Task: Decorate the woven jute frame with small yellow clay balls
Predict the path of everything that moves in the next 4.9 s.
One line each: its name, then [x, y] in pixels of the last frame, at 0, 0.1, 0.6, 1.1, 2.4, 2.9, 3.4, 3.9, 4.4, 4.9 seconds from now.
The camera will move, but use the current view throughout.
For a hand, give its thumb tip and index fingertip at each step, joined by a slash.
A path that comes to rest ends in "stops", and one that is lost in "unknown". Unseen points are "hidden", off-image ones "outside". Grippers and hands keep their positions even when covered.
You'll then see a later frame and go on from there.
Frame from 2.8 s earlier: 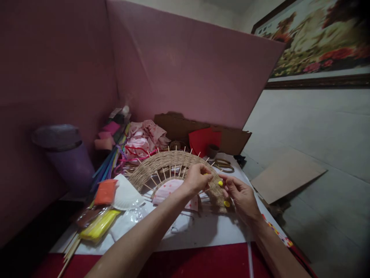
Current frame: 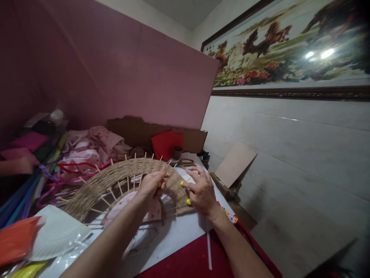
floral-patterned hot glue gun: [227, 213] [227, 213] [227, 213] [227, 213] [227, 213] [227, 213] [227, 213] [227, 213] [213, 204] [214, 201]
left hand: [168, 168]/[169, 176] [169, 168]/[170, 176] [172, 178]/[169, 173] [168, 170]/[166, 174] [166, 174]/[168, 175] [167, 173]/[168, 174] [166, 172]/[167, 175] [165, 173]/[167, 174] [162, 171]/[165, 170] [163, 171]/[166, 171]
right hand: [190, 187]/[182, 186] [188, 188]/[182, 187] [185, 189]/[183, 187] [194, 181]/[186, 177] [194, 181]/[185, 180] [194, 181]/[185, 180] [195, 182]/[185, 180] [218, 169]/[213, 162] [218, 218]/[214, 201] [220, 214]/[217, 201]

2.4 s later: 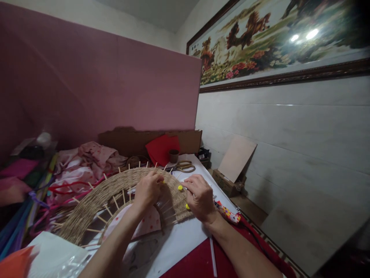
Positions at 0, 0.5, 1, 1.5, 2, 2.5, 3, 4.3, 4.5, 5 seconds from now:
floral-patterned hot glue gun: [223, 209] [223, 209] [223, 209] [223, 209] [213, 206] [213, 204] [215, 203] [207, 187] [189, 185] [173, 182]
right hand: [189, 186]/[180, 186] [189, 186]/[180, 185] [190, 186]/[180, 186] [210, 170]/[206, 164] [219, 220]/[214, 202] [222, 215]/[217, 202] [225, 214]/[221, 202] [207, 200]/[215, 206] [188, 194]/[195, 198] [172, 189]/[174, 196]

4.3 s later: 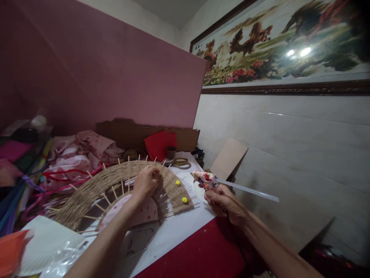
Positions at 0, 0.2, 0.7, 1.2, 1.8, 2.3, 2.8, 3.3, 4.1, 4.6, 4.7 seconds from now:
floral-patterned hot glue gun: [206, 181] [189, 178] [172, 175] [171, 175] [171, 175] [170, 175] [195, 164] [209, 196] [206, 198] stops
right hand: [205, 192]/[211, 198] [188, 186]/[193, 191] [171, 181]/[173, 188] [170, 182]/[173, 189] [169, 183]/[175, 190] [170, 182]/[173, 189] [197, 168]/[190, 171] [217, 203]/[209, 192] [172, 172]/[168, 172] [167, 165]/[170, 169] [166, 164]/[170, 166]

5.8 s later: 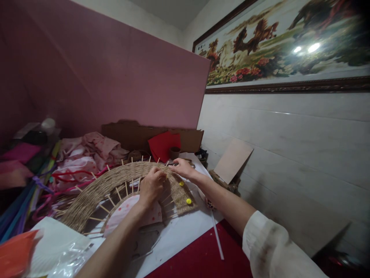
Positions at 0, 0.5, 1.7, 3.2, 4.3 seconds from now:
left hand: [164, 177]/[167, 178] [164, 177]/[167, 178] [155, 171]/[157, 168] stops
right hand: [168, 166]/[171, 162] [168, 167]/[171, 163] [168, 177]/[165, 177] [172, 182]/[165, 179] [166, 183]/[161, 178]

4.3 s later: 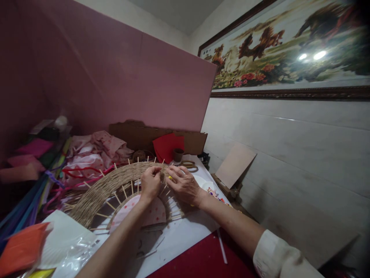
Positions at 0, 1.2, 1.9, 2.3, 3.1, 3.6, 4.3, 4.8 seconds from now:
small yellow clay ball: hidden hidden hidden hidden [184, 182] [185, 183] [188, 177] [192, 178]
yellow clay lump: hidden hidden [169, 180] [183, 178] hidden hidden hidden hidden
left hand: [160, 172]/[162, 169] [160, 171]/[162, 169] [161, 158]/[178, 169] [182, 163]/[185, 175] [189, 182]/[186, 181] [186, 184]/[182, 182] [192, 176]/[186, 182] [193, 180]/[188, 188]
right hand: [171, 184]/[166, 178] [191, 172]/[183, 165] [193, 184]/[186, 178] [184, 180]/[180, 177] [188, 184]/[186, 186] [188, 186]/[189, 188] [191, 177]/[191, 178] [191, 180]/[191, 175]

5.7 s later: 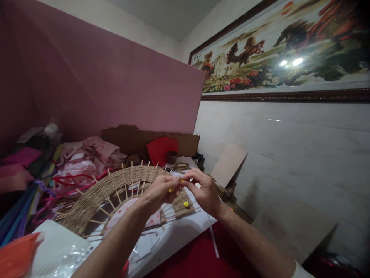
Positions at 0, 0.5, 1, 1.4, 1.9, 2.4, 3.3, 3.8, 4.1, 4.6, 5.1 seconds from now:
floral-patterned hot glue gun: [228, 209] [228, 209] [228, 209] [228, 209] [228, 209] [228, 209] [228, 209] [228, 209] [209, 200] [208, 199] [213, 197]
small yellow clay ball: [182, 181] [183, 180] [179, 186] [186, 180] [187, 180] [186, 178] [177, 180] [174, 178] [164, 174] hidden hidden
yellow clay lump: [170, 191] [170, 191] [167, 188] [166, 185] [167, 183] [165, 182] hidden hidden hidden hidden hidden
left hand: [182, 177]/[181, 189] [184, 180]/[181, 188] [181, 185]/[176, 190] [173, 181]/[176, 179] [173, 179]/[174, 178] [171, 177]/[173, 176] [184, 181]/[177, 182] [179, 178]/[176, 175] [168, 165]/[169, 175] [188, 187]/[186, 190] [201, 200]/[203, 205]
right hand: [183, 181]/[182, 183] [186, 180]/[184, 183] [181, 186]/[180, 186] [188, 177]/[187, 178] [188, 177]/[188, 179] [187, 180]/[186, 176] [183, 181]/[184, 177] [204, 181]/[200, 177] [215, 210]/[210, 196] [214, 206]/[209, 199] [217, 207]/[211, 198]

